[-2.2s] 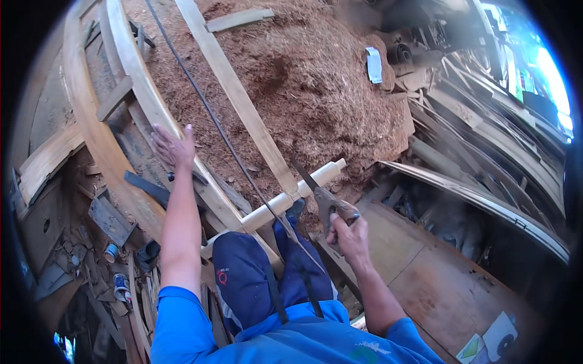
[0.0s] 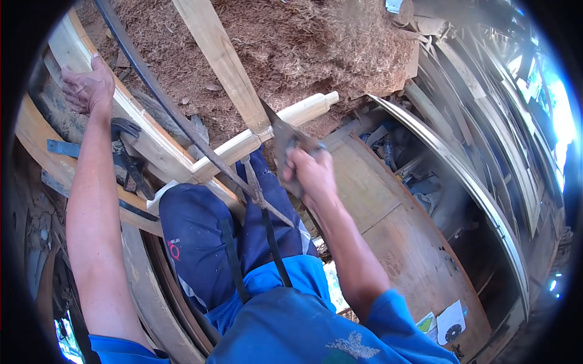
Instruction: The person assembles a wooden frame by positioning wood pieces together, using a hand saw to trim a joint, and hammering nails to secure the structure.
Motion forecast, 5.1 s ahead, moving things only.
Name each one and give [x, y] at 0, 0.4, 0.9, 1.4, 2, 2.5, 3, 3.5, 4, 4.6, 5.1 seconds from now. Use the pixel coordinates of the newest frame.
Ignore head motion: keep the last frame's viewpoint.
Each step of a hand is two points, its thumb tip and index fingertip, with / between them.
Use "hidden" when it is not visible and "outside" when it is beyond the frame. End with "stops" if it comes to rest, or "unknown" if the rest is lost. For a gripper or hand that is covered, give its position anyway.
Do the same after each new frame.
hand saw: [287, 141] [293, 150] [297, 155] [284, 145] [293, 166] [328, 202] [268, 180] [269, 175] [265, 171] [257, 163] [261, 158]
right hand: [294, 156]/[291, 159] [298, 168]/[299, 175] [305, 174]/[304, 183] [289, 159]/[287, 163] [307, 192]/[306, 200] [351, 256]/[353, 234] [304, 237]/[291, 190] [299, 227]/[290, 183] [293, 219]/[283, 175] [288, 204]/[278, 167] [285, 197]/[280, 168]

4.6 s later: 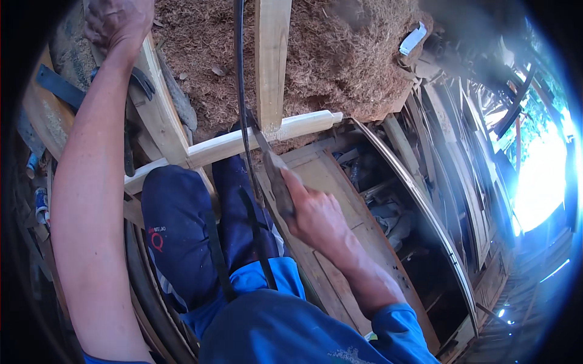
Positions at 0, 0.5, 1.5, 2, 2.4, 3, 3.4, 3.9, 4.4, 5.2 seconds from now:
hand saw: [271, 162] [276, 158] [267, 149] [284, 170] [278, 164] [292, 180] [283, 162] [281, 177] [342, 253] [285, 186]
right hand: [294, 208]/[291, 171] [291, 201]/[292, 172] [286, 200]/[285, 162] [310, 217]/[307, 174] [297, 225]/[293, 178] [304, 228]/[305, 193] [292, 215]/[291, 178] [295, 235]/[291, 191] [347, 313]/[363, 279] [304, 246]/[306, 199]

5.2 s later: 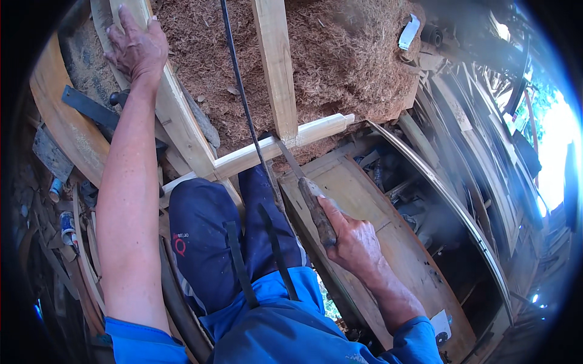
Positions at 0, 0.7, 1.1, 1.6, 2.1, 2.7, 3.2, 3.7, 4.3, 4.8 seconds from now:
hand saw: [306, 186] [299, 176] [297, 174] [296, 177] [375, 264] [305, 192] [289, 162] [292, 165] [360, 191] [324, 183]
left hand: [156, 14]/[122, 7] [157, 17]/[121, 9] [152, 21]/[118, 14] [151, 19]/[117, 13] [145, 19]/[111, 14] [155, 17]/[118, 10] [156, 17]/[120, 11] [155, 18]/[119, 11] [149, 21]/[114, 16] unknown
right hand: [330, 241]/[327, 195] [320, 225]/[314, 185] [318, 222]/[314, 183] [313, 223]/[308, 185] [376, 319]/[391, 286] [328, 253]/[326, 206] [308, 195]/[305, 165] [312, 205]/[309, 171] [371, 226]/[378, 204] [352, 217]/[345, 195]

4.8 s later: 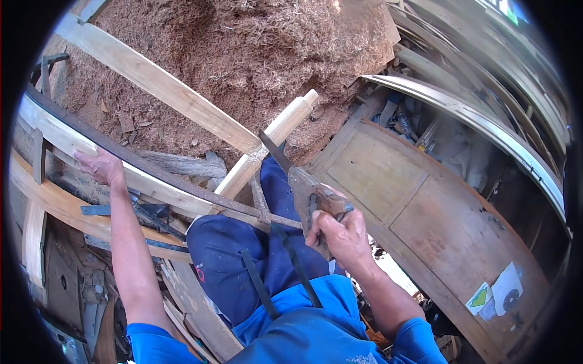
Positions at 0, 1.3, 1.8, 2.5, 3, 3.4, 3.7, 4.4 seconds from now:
hand saw: [299, 182] [279, 152] [285, 162] [316, 5] [267, 27] stops
claw hammer: [157, 220] [157, 220] [157, 220] [157, 220] [160, 217] [161, 267] [223, 272] [323, 260]
metal try square: [96, 210] [96, 210] [96, 210] [96, 210] [96, 210] [96, 210] [96, 210] [173, 199]
right hand: [320, 215]/[316, 190] [283, 166]/[284, 172] [293, 181]/[292, 187] [313, 38]/[320, 10] [168, 226]/[171, 208] [152, 274]/[152, 268] [232, 288]/[233, 285] [329, 270]/[314, 263]

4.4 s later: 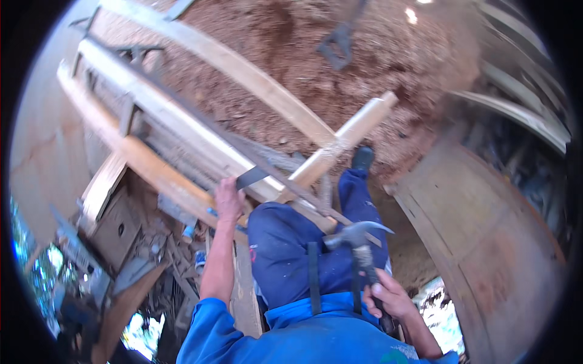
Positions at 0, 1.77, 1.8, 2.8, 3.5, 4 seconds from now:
claw hammer: [369, 268] [351, 250] [348, 258] [355, 242] [357, 214] [369, 204]
long metal bar clamp: [196, 114] [233, 154] [231, 151] [235, 147] [224, 144] [224, 144]
metal try square: [249, 178] [184, 153] stops
left hand: [243, 191]/[234, 177] [248, 151]/[266, 160] [247, 152]/[265, 161] [251, 146]/[267, 157] [306, 129]/[307, 128] [315, 126]/[311, 125]
right hand: [374, 286]/[362, 275] [350, 264]/[353, 243] [348, 270]/[350, 248] [356, 249]/[355, 233] [369, 199]/[361, 199] [378, 189]/[374, 188]

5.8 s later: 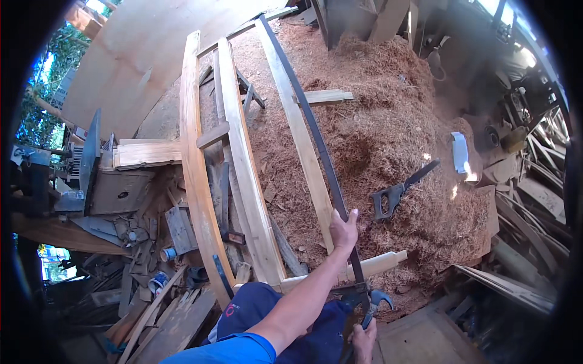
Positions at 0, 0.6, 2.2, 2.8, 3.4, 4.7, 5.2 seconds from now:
claw hammer: [366, 320] [348, 340] hidden hidden hidden [343, 314] [329, 359]
long metal bar clamp: [319, 141] [279, 164] [255, 124] [270, 117] [252, 119] [271, 170] [269, 167]
left hand: [353, 210]/[339, 209] [299, 218]/[298, 229] [276, 173]/[280, 188] [275, 165]/[283, 181] [282, 166]/[289, 181] [277, 163]/[282, 176] [278, 164]/[282, 176]
right hand: [356, 328]/[361, 323] [336, 347]/[343, 341] [313, 332]/[330, 324] [319, 330]/[335, 322] [316, 335]/[333, 324] [343, 314]/[344, 310] [328, 359]/[317, 360]

